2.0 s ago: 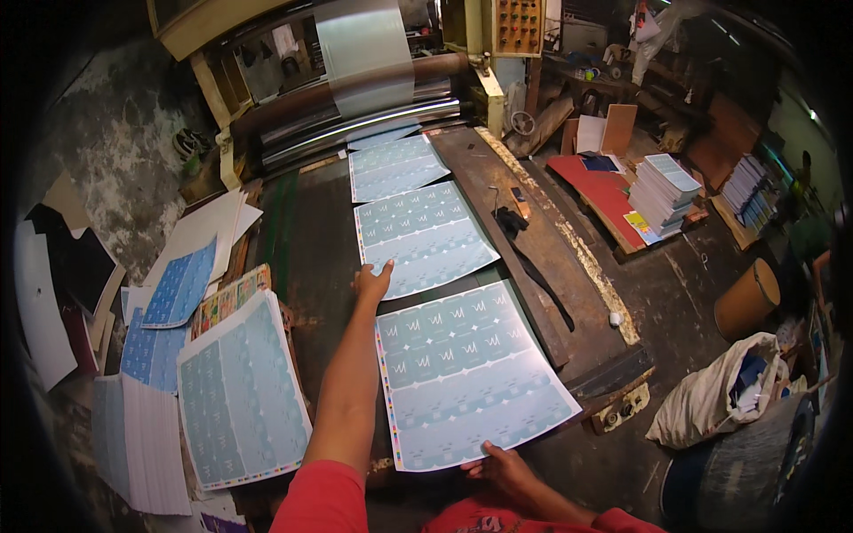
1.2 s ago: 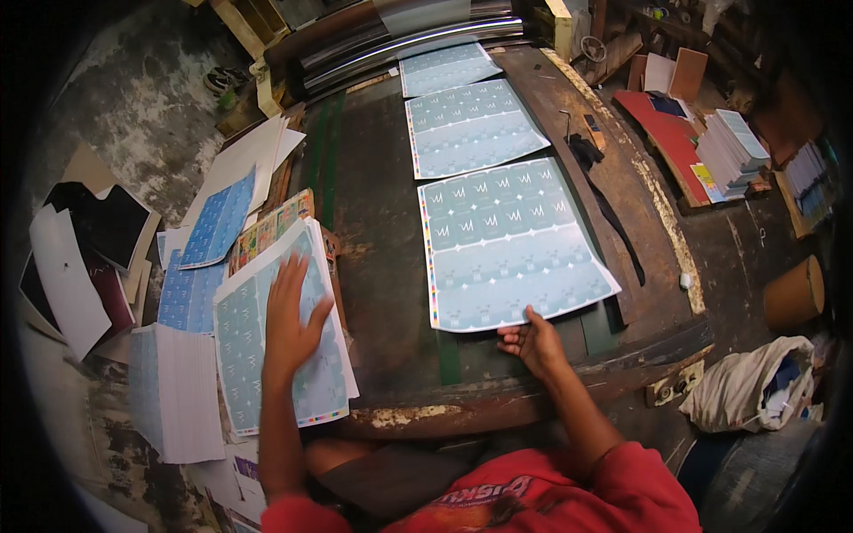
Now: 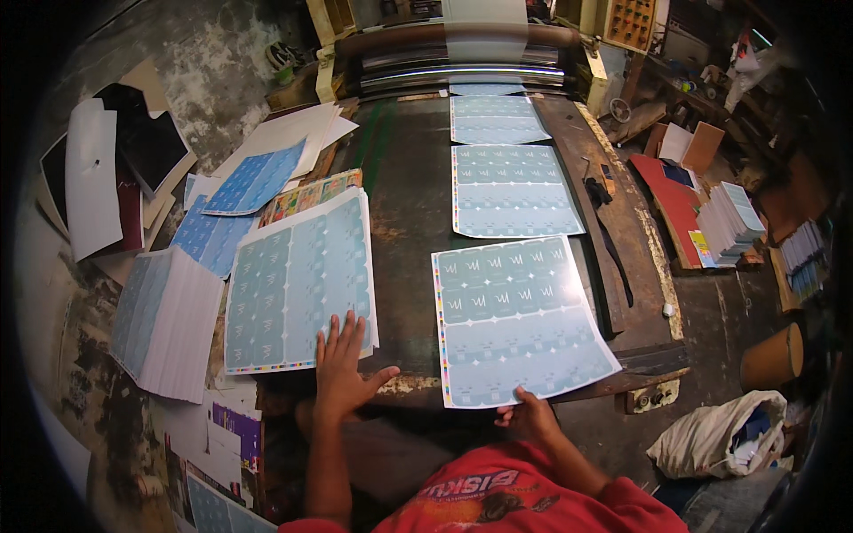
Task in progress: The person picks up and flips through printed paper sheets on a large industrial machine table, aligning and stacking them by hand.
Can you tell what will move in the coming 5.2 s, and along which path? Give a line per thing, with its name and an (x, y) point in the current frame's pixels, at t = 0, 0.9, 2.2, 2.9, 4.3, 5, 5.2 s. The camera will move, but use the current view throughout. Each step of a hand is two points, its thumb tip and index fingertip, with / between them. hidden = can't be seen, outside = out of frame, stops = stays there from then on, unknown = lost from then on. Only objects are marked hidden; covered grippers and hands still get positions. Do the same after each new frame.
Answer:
teal printed sheet: (517, 320) (524, 250) (475, 105) stops
teal printed sheet: (300, 286) (299, 283) (521, 299) (506, 126) stops
teal printed sheet: hidden hidden (291, 290) (403, 305) (510, 293) (504, 218) (504, 218)
teal printed sheet: hidden hidden hidden (279, 292) (343, 281) (515, 345) (523, 346)
left hand: (398, 371)/(360, 322) (317, 333)/(328, 325) (370, 345)/(364, 327) (448, 402)/(449, 397) (374, 354)/(380, 348) (401, 365)/(354, 300) (401, 370)/(369, 323)
right hand: (520, 388)/(505, 397) (526, 304)/(513, 309) (544, 364)/(522, 375) (530, 358)/(509, 352) (552, 385)/(547, 374) (534, 413)/(525, 412) (537, 415)/(524, 418)

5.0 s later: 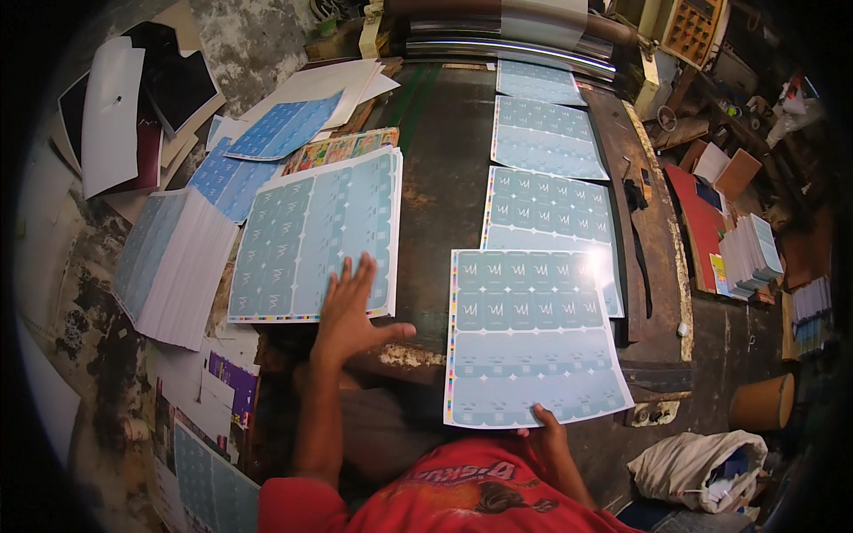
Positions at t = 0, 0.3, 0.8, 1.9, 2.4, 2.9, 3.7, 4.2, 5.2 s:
teal printed sheet: (530, 336) (540, 335) (565, 330) (600, 94) stops
teal printed sheet: (317, 240) (330, 250) (335, 243) (554, 321) (573, 350) (552, 321) (620, 108) stops
teal printed sheet: hidden hidden hidden (340, 239) (340, 239) (336, 245) (399, 250) (541, 328) (574, 323)
left hand: (417, 339)/(379, 264) (416, 344)/(390, 290) (375, 312)/(377, 302) (444, 410)/(444, 387) (403, 333)/(380, 285) (385, 314)/(385, 306) (366, 346)/(382, 341) (409, 338)/(387, 311) (380, 328)/(375, 312)
right hand: (538, 408)/(528, 405) (540, 411)/(526, 411) (543, 409)/(525, 410) (517, 381)/(502, 369) (532, 437)/(519, 436) (555, 413)/(534, 414) (543, 379)/(538, 362) (542, 401)/(535, 395) (555, 390)/(538, 393)

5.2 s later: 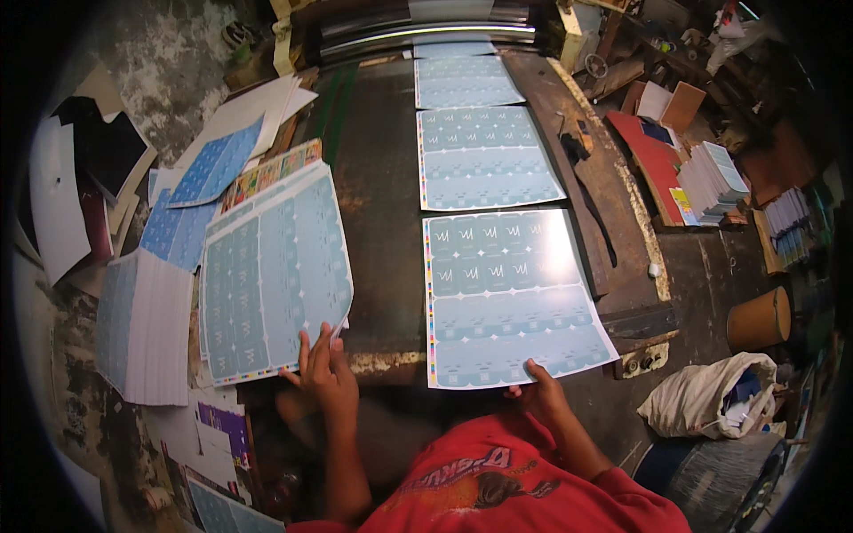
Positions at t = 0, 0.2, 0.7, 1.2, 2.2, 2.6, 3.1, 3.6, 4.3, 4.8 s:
teal printed sheet: (509, 300) (514, 279) (510, 136) stops
teal printed sheet: hidden hidden hidden hidden (502, 247) (503, 223) (429, 49) stops
teal printed sheet: hidden hidden hidden hidden hidden hidden hidden (510, 252) (514, 237) (512, 198)
thin bunch of teal printed sheets: (273, 280) (270, 277) (379, 256) (499, 312) (537, 358) (529, 331) (519, 303) (528, 349) (529, 343) (526, 296)
left hand: (336, 343)/(328, 329) (324, 343)/(324, 335) (386, 373)/(394, 375) (426, 387)/(445, 385) (422, 424)/(446, 419) (420, 389)/(444, 383) (414, 360)/(443, 364) (412, 403)/(443, 398) (400, 388)/(436, 385) (390, 337)/(420, 323)
right hand: (531, 361)/(515, 367) (530, 340)/(515, 346) (524, 336)/(515, 323) (523, 402)/(502, 389) (512, 388)/(498, 381) (510, 377)/(494, 372) (515, 381)/(496, 386) (515, 394)/(492, 398) (528, 362)/(503, 360) (511, 336)/(491, 324)

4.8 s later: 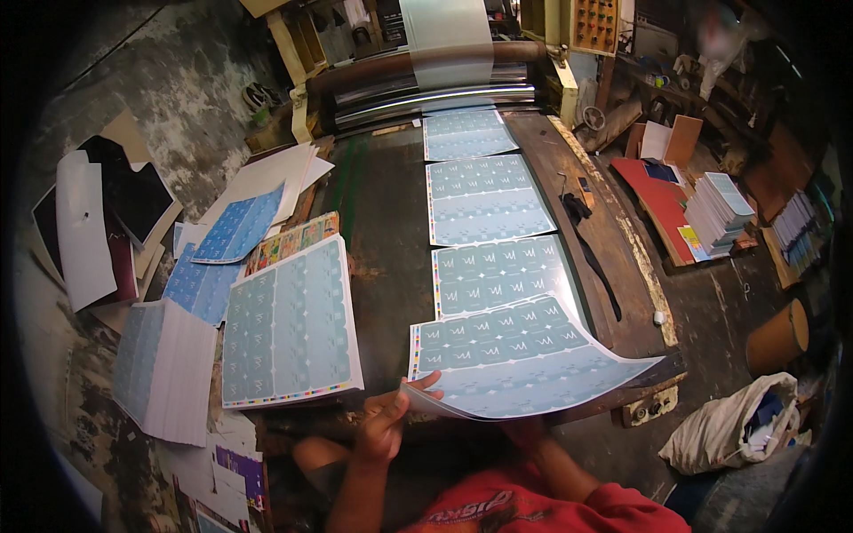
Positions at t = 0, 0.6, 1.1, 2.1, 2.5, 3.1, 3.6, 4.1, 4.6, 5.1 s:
teal printed sheet: (500, 277) (411, 156) stops
teal printed sheet: hidden hidden (485, 274) (490, 257) (483, 236) (467, 125) stops
thin bunch of teal printed sheets: (520, 360) (512, 318) (505, 375) (512, 341) (506, 311) (519, 359) (521, 364) (516, 308) (492, 205) (492, 205)
teal printed sheet: (287, 326) (287, 326) (287, 326) (287, 326) (287, 326) (287, 326) (292, 338) (293, 340) (462, 359) (520, 403)
left hand: (400, 398)/(427, 386) (403, 348)/(430, 345) (392, 454)/(412, 458) (287, 472)/(320, 474) (283, 458)/(313, 459) (311, 396)/(306, 380) (367, 396)/(337, 359) (342, 384)/(341, 378) (429, 457)/(423, 428) (347, 388)/(336, 370)
right hand: (519, 395)/(500, 384) (508, 384)/(492, 372) (522, 387)/(507, 385) (522, 396)/(506, 396) (522, 371)/(511, 378) (539, 423)/(521, 434) (546, 429)/(525, 442) (546, 383)/(534, 383) (524, 410)/(511, 415) (541, 473)/(525, 475)

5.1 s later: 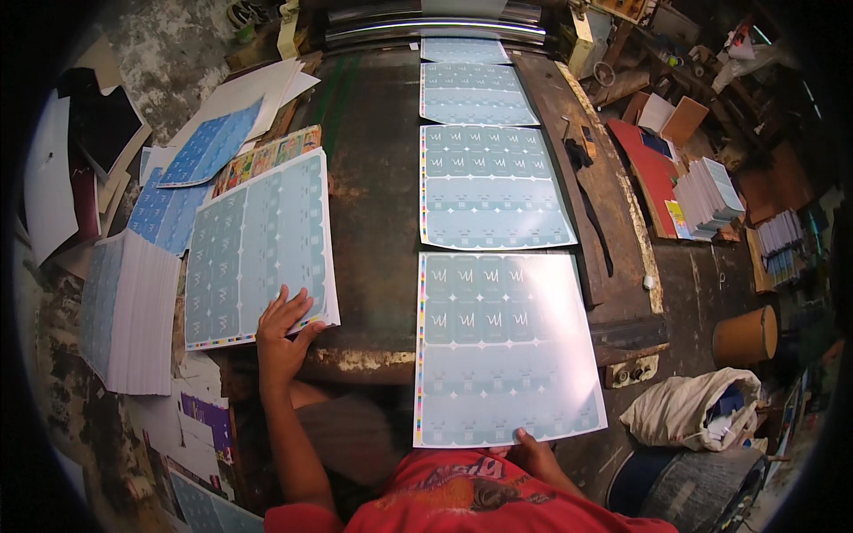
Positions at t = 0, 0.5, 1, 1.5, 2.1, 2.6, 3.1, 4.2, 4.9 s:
teal printed sheet: (504, 349) (506, 296) (493, 181) stops
teal printed sheet: (260, 253) (259, 251) (276, 244) (457, 304) (501, 331) (498, 304) (448, 99) stops
teal printed sheet: hidden hidden hidden (275, 242) (275, 242) (251, 259) (281, 258) (507, 331) (501, 272)
left hand: (322, 323)/(309, 302) (311, 303)/(309, 290) (308, 319)/(318, 313) (364, 361)/(357, 343) (300, 320)/(288, 297) (298, 300)/(297, 294) (327, 321)/(334, 326) (336, 330)/(312, 303) (301, 307)/(301, 302)
right hand: (521, 427)/(504, 427) (536, 378)/(516, 379) (541, 362)/(536, 349) (480, 360)/(465, 361) (501, 411)/(481, 413) (536, 372)/(509, 378) (550, 352)/(541, 340) (538, 407)/(519, 416) (560, 362)/(550, 355)

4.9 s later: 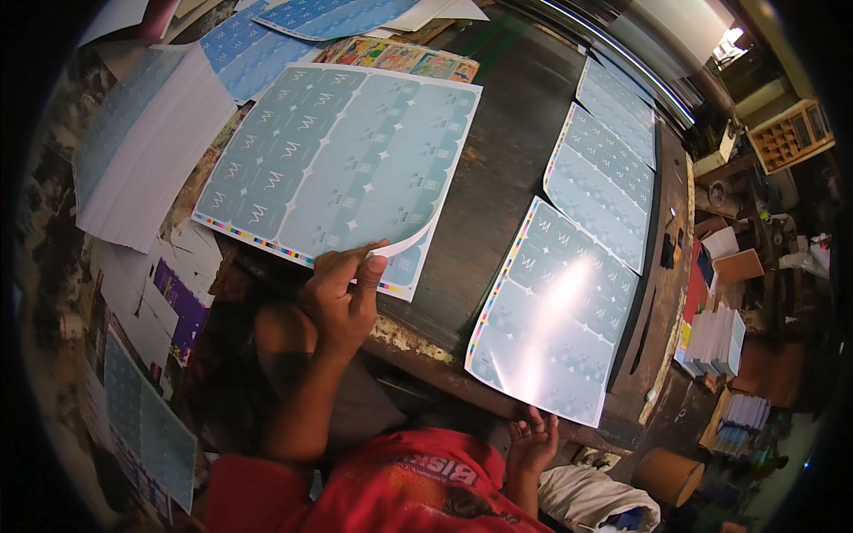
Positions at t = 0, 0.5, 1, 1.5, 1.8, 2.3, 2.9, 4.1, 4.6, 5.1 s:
teal printed sheet: (553, 309) (608, 222) stops
teal printed sheet: (340, 173) (331, 148) (336, 162) (323, 176) (336, 158) (604, 352) (634, 296) (785, 326) stops
teal printed sheet: hidden hidden hidden hidden hidden (352, 163) (352, 166) (562, 337) (585, 280) (628, 250)
teal printed sheet: hidden hidden hidden hidden hidden hidden hidden (354, 165) (344, 162) (545, 303)
left hand: (386, 258)/(384, 248) (360, 255)/(360, 238) (391, 253)/(382, 271) (403, 281)/(396, 268) (339, 236)/(354, 249) (417, 305)/(414, 258) (395, 285)/(394, 265) (396, 286)/(396, 249) (362, 251)/(367, 239) (447, 406)/(464, 355)
right hand: (560, 423)/(552, 411) (499, 111)/(473, 111) (377, 104)/(399, 65) (580, 254)/(593, 240) (580, 291)/(565, 278) (523, 364)/(505, 363) (569, 311)/(545, 309) (521, 391)/(493, 387) (555, 342)/(531, 334) (535, 368)/(519, 357)

